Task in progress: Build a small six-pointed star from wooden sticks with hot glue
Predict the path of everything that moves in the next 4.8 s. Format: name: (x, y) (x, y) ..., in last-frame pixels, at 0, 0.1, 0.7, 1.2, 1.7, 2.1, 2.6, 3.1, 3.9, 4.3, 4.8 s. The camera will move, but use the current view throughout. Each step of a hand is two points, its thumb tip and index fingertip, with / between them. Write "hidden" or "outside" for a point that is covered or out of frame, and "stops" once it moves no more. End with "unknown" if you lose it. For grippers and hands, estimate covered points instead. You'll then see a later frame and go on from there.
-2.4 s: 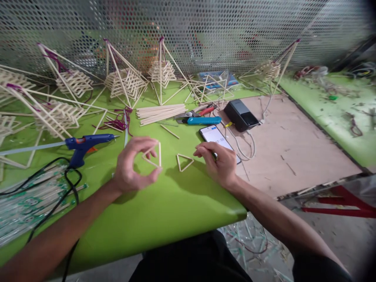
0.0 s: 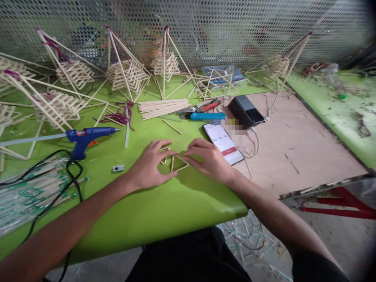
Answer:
small wooden stick triangle: (164, 154) (164, 155) (164, 155) (164, 155) (163, 155) (162, 152) (160, 150) (160, 151) (171, 166) stops
left hand: (176, 174)/(177, 155) (176, 174)/(177, 155) (174, 175)/(178, 156) (173, 175)/(177, 155) (165, 168)/(172, 143) (167, 160)/(167, 143) (166, 158)/(165, 140) (166, 159)/(165, 141) (175, 180)/(177, 148) (175, 178)/(177, 151) (172, 177)/(173, 168)
right hand: (185, 157)/(184, 157) (179, 164)/(178, 165) (180, 156)/(180, 158) (188, 135)/(189, 142) (191, 145)/(192, 146) (189, 167)/(183, 168) (209, 141)/(220, 126) (213, 140)/(225, 124) (181, 169)/(177, 163) (183, 168)/(185, 166) (182, 168)/(184, 167)

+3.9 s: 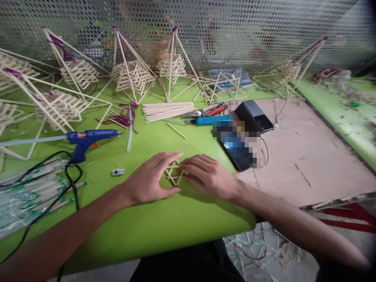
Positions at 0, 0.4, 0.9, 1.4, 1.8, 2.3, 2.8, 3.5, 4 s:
blue hot glue gun: (88, 140) (88, 140) (88, 140) (88, 140) (88, 140) (88, 140) (88, 140) (95, 138) (64, 126)
left hand: (178, 188)/(182, 155) (179, 186)/(182, 158) (175, 186)/(176, 175) (169, 182)/(173, 178) (167, 180)/(172, 177) (167, 182)/(171, 177) (164, 177)/(166, 169) (90, 151)/(86, 146) (64, 144)/(51, 141)
right hand: (185, 177)/(181, 171) (187, 176)/(189, 174) (187, 176)/(189, 174) (186, 180)/(183, 175) (187, 181)/(182, 177) (187, 182)/(182, 177) (186, 185)/(181, 181) (187, 189)/(180, 187) (187, 190)/(179, 187)

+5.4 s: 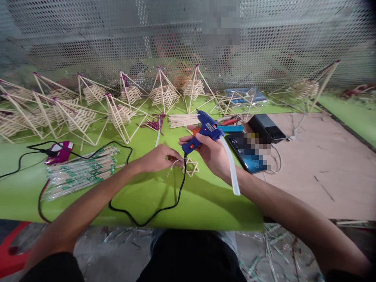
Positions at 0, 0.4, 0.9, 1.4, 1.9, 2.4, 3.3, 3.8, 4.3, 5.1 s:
blue hot glue gun: (206, 129) (220, 137) (235, 157) (230, 160) (229, 160) (229, 161) (229, 162) (232, 163) (236, 172) (244, 184)
left hand: (183, 164)/(184, 164) (153, 127)/(152, 133) (135, 126)/(131, 115) (125, 158)/(130, 151) (121, 142)/(118, 139) (130, 149)/(139, 146) unknown
right hand: (196, 134)/(190, 129) (208, 144)/(196, 139) (225, 159)/(216, 164) (219, 163)/(211, 166) (218, 163)/(211, 166) (216, 163)/(211, 167) (217, 165)/(211, 168) (219, 166)/(213, 169) (222, 176)/(218, 180) (232, 187)/(228, 190)

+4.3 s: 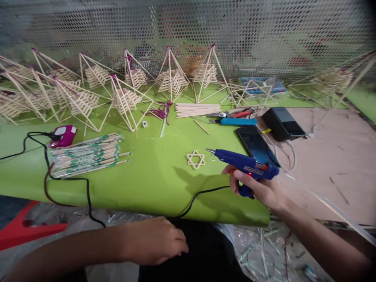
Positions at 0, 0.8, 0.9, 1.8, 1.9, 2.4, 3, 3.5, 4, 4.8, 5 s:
blue hot glue gun: (249, 168) (256, 180) (249, 175) (238, 160) (237, 159) (234, 150) (233, 147) (219, 136) (230, 134) (236, 129) (230, 132)
right hand: (234, 171)/(227, 174) (242, 183)/(235, 185) (236, 178)/(232, 180) unknown

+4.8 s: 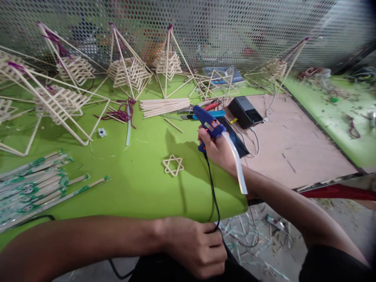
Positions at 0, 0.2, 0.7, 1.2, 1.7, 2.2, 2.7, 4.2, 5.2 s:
blue hot glue gun: (207, 125) (202, 129) (203, 131) (202, 133) stops
left hand: (221, 262)/(217, 256) (219, 250)/(226, 242) (212, 223)/(228, 212) (207, 227)/(218, 209) (181, 198)/(188, 193) (175, 180)/(175, 153) (169, 176)/(173, 155) (162, 175)/(165, 169) (165, 169)/(169, 161)
right hand: (199, 129)/(200, 132) (195, 137)/(199, 138) (197, 141)/(208, 142) (198, 144)/(206, 143) (208, 147)/(211, 144) (199, 175)/(208, 180) (184, 168)/(176, 159) (184, 171)/(178, 167) (183, 173)/(177, 171)

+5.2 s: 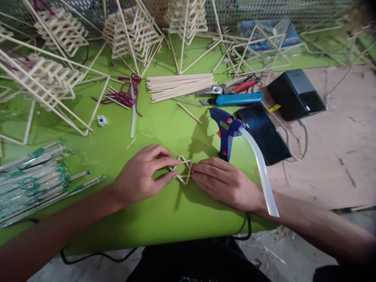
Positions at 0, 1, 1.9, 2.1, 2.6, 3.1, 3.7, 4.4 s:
left hand: (176, 172)/(181, 162) (171, 175)/(177, 173) (166, 192)/(187, 181) stops

